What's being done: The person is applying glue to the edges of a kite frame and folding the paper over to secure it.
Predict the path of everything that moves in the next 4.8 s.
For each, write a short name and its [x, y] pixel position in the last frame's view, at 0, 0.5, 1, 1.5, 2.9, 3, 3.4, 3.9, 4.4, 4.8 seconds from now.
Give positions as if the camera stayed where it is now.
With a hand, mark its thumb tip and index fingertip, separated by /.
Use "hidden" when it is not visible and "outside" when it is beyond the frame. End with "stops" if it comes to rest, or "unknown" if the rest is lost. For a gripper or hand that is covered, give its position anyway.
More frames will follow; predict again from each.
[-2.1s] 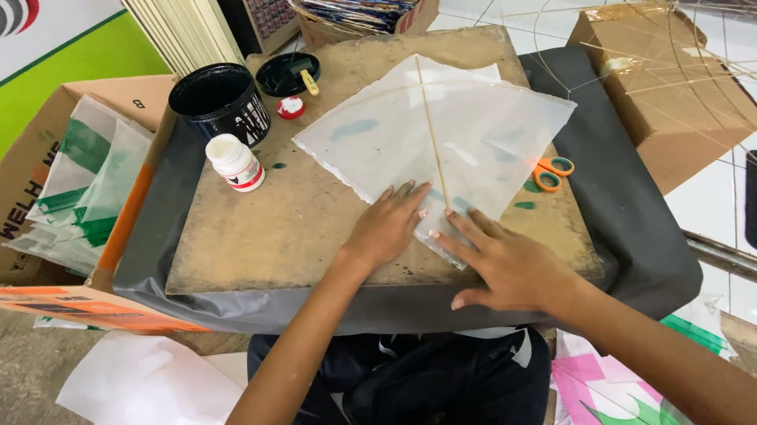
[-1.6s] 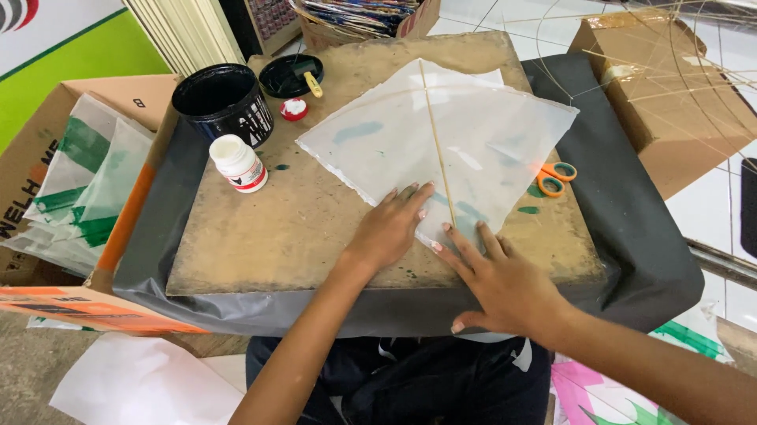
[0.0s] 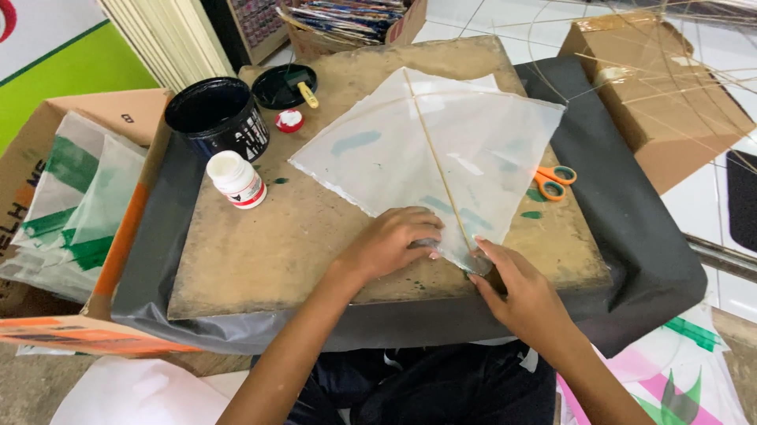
white paper kite with bamboo frame: [433, 150] [431, 158] [431, 152] [421, 158] [409, 162] stops
left hand: [439, 256]/[439, 241] [458, 251]/[463, 248] [461, 249]/[459, 246] [461, 250]/[453, 250] [396, 240]/[389, 240] [395, 240]/[392, 235] [399, 231]/[404, 227] [485, 253]/[481, 246] [468, 248]/[467, 243] [410, 250]/[420, 238]
right hand: [476, 279]/[478, 241] [497, 276]/[496, 246] [489, 267]/[489, 236] [507, 265]/[505, 234] [506, 257]/[495, 219] [506, 254]/[500, 217] [541, 246]/[521, 224] [511, 264]/[505, 222] [496, 258]/[492, 220] [486, 260]/[478, 223]

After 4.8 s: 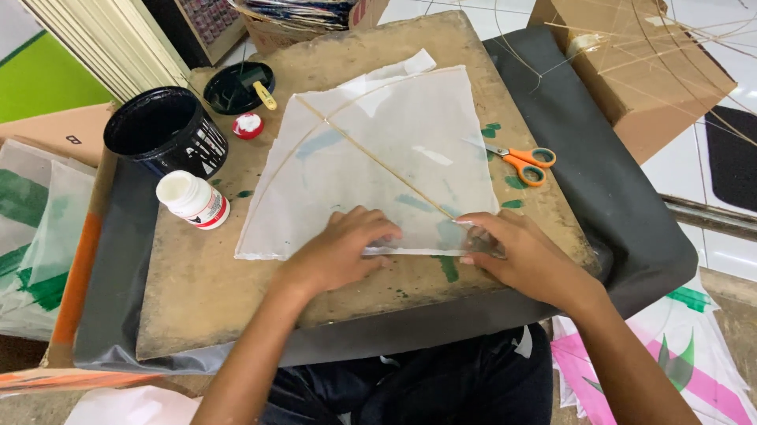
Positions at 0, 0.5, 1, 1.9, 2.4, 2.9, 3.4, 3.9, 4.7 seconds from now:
white paper kite with bamboo frame: [381, 163] [378, 164] [378, 163] [381, 161] [382, 155] [384, 149] [380, 146] [378, 141] [375, 137]
left hand: [388, 260]/[398, 245] [334, 265]/[350, 249] [334, 272]/[342, 256] [327, 269]/[339, 243] [319, 277]/[335, 242] [328, 275]/[331, 265] [308, 265]/[321, 251] [317, 271]/[322, 262] [325, 263]/[328, 250]
right hand: [469, 261]/[457, 223] [405, 256]/[396, 224] [426, 249]/[415, 217] [388, 251]/[376, 225] [397, 241]/[384, 210] [415, 229]/[401, 201] [419, 226]/[407, 199] [417, 213]/[409, 190] [419, 210]/[410, 193]

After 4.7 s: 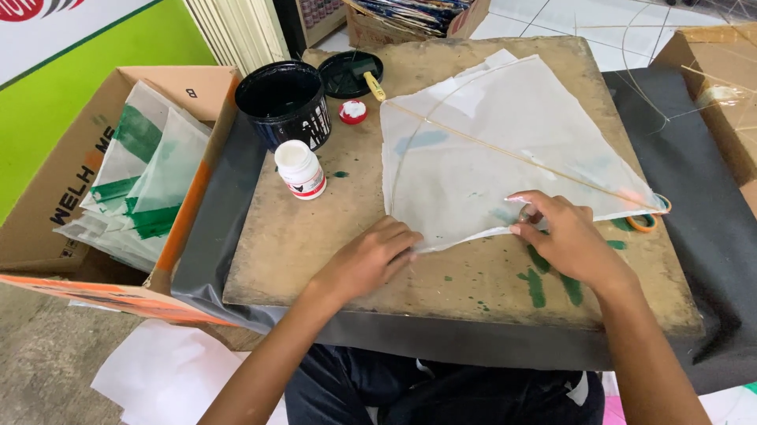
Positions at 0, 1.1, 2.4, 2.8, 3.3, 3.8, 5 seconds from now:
left hand: [415, 256]/[420, 244] [390, 236]/[408, 218] [420, 238]/[431, 205] [412, 240]/[425, 212] [447, 252]/[452, 236] [453, 267]/[455, 234] [504, 266]/[492, 226]
right hand: [515, 226]/[507, 207] [514, 228]/[511, 204] [463, 230]/[459, 203] [470, 234]/[467, 209] [472, 233]/[468, 209] [490, 218]/[485, 199] [523, 220]/[525, 196]

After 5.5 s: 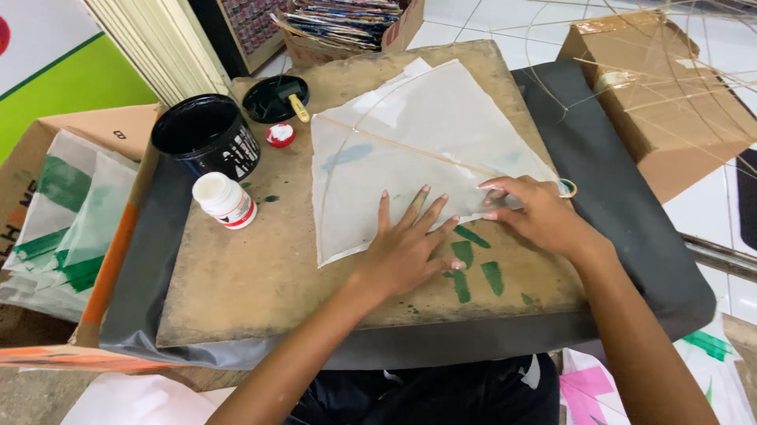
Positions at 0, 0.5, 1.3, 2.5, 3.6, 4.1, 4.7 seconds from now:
white paper kite with bamboo frame: [415, 149] [415, 149] [413, 146] [398, 150] [393, 157] stops
left hand: [464, 263]/[457, 221] [475, 263]/[465, 219] [485, 259]/[475, 212] [448, 264]/[436, 235] [453, 279]/[450, 242] [464, 288]/[461, 236] [475, 287]/[470, 236]
right hand: [483, 215]/[480, 190] [478, 214]/[476, 194] [491, 208]/[490, 180] [498, 238]/[487, 209] [478, 246]/[470, 210] [473, 247]/[470, 205] [479, 236]/[474, 204]

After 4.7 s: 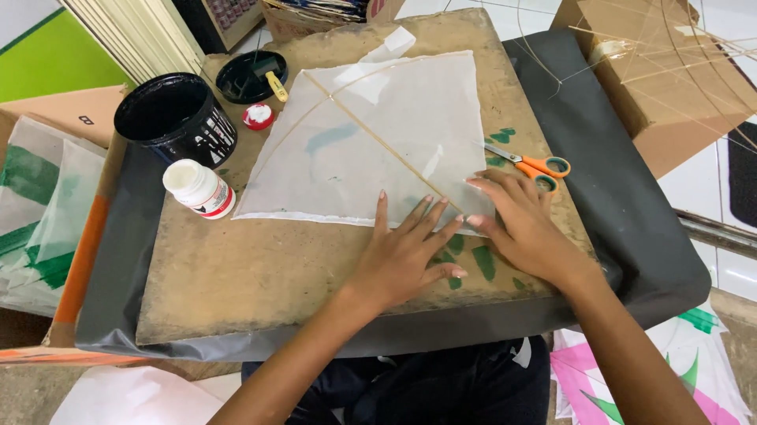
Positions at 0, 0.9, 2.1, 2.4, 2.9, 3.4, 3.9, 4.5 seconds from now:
white paper kite with bamboo frame: [376, 139] [386, 145] [424, 147] [430, 149] [430, 151] [398, 150] stops
left hand: [466, 273]/[462, 220] [461, 260]/[463, 218] [453, 246]/[447, 190] [382, 235]/[378, 180] [450, 274]/[439, 224] [370, 238]/[356, 201] [394, 264]/[394, 255] [393, 251]/[405, 230]
right hand: [471, 219]/[465, 185] [497, 213]/[479, 182] [492, 247]/[477, 194] [484, 237]/[472, 181] [477, 249]/[463, 208] [420, 256]/[399, 224] [453, 260]/[438, 218] [464, 244]/[444, 208]

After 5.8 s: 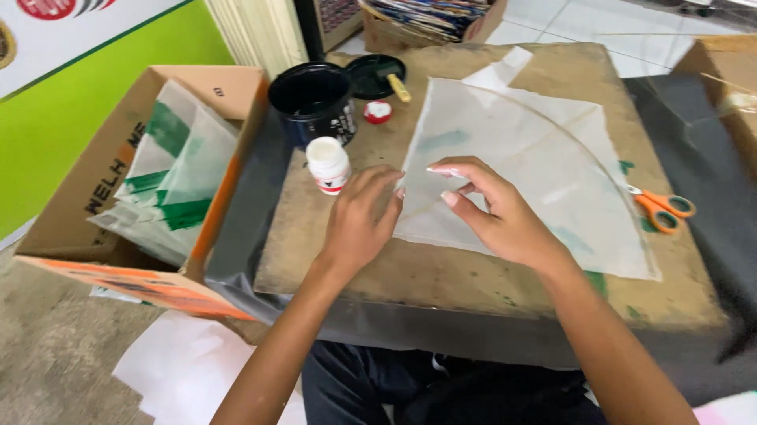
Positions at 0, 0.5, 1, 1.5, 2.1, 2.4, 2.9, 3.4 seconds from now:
small white glue jar with red label: [329, 165] [325, 161] [331, 165] [351, 181] [352, 177] [347, 171] [327, 163] [317, 155]
left hand: [399, 192]/[404, 175] [331, 172]/[311, 138] [337, 176]/[310, 134] [351, 201]/[339, 150] [357, 202]/[343, 151] [353, 193]/[337, 145] [339, 181]/[308, 134] [330, 186]/[332, 172]
right hand: [444, 198]/[430, 171] [339, 164]/[329, 143] [351, 167]/[328, 158] [381, 201]/[360, 195] [398, 201]/[372, 188] [396, 190]/[367, 177] [372, 165]/[343, 159] [392, 264]/[370, 222]

